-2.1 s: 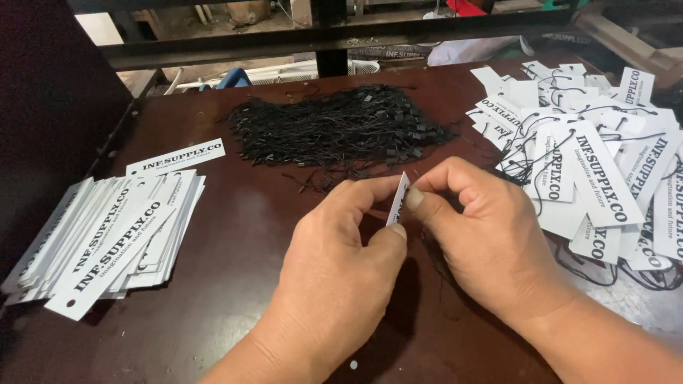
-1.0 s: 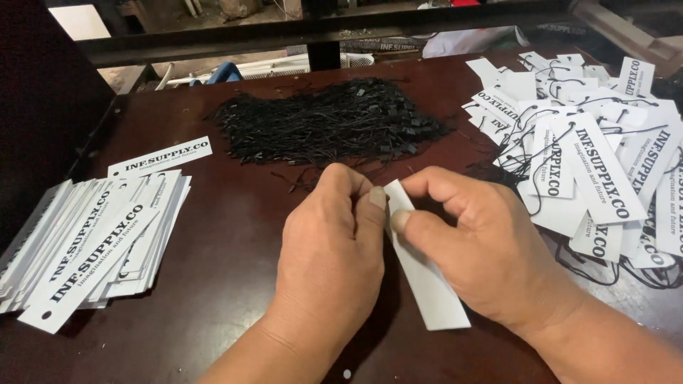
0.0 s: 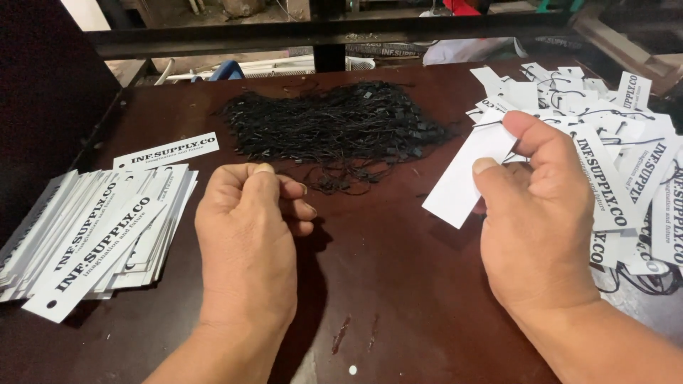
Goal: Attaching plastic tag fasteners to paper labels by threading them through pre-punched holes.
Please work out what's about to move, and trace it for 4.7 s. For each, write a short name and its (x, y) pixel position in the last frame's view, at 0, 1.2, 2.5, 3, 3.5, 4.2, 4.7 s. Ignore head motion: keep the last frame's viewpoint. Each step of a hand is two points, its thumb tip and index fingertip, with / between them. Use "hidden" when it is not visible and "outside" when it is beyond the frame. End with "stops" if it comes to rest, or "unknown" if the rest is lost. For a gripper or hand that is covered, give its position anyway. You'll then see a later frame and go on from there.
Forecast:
white paper label: (468, 171) (515, 196) (610, 213) stops
black string tag fastener: (489, 124) (519, 142) (586, 171) stops
pile of strung white labels: (600, 158) (600, 158) (600, 158) (600, 158) (600, 158) (588, 155) (572, 168)
left hand: (263, 175)/(272, 182) (284, 165)/(290, 168) (301, 172)/(313, 184) (305, 174)/(317, 189) (303, 181)/(316, 194) (323, 186)/(328, 200) (453, 228)/(448, 213)
right hand: (488, 162)/(507, 124) (527, 172)/(560, 122) (666, 165)/(667, 137) unknown

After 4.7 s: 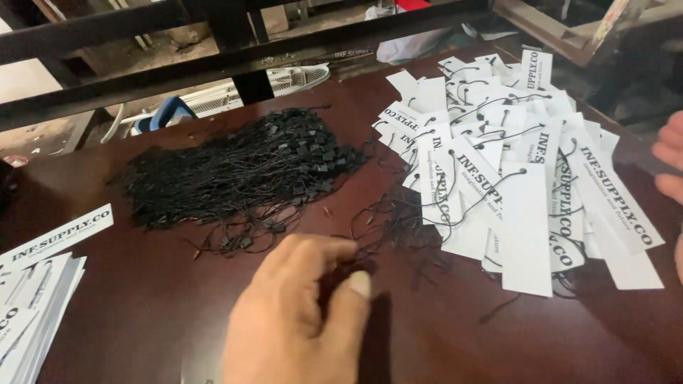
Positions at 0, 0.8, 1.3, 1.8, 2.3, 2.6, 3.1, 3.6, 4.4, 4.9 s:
white paper label: (526, 227) (537, 240) (553, 272) (569, 275) (544, 273) stops
black string tag fastener: (497, 185) (514, 198) (530, 212) (543, 212) (535, 211) stops
pile of strung white labels: (502, 165) (503, 158) (502, 155) (508, 153) (488, 159) stops
left hand: (358, 278)/(357, 257) (542, 228)/(483, 163) (571, 252)/(506, 175) (579, 248)/(513, 163) (267, 172)/(264, 242) (184, 211)/(218, 225) (201, 228)/(224, 241) (202, 236)/(227, 245) (199, 233)/(224, 241) (205, 236)/(228, 243)
right hand: (645, 144)/(634, 122) (583, 172)/(600, 126) (567, 191)/(581, 142) (599, 174)/(603, 138) (593, 149)/(594, 106) (407, 193)/(392, 159) (340, 236)/(337, 213) (323, 211)/(331, 180) (327, 217)/(339, 231) (276, 272)/(272, 230)

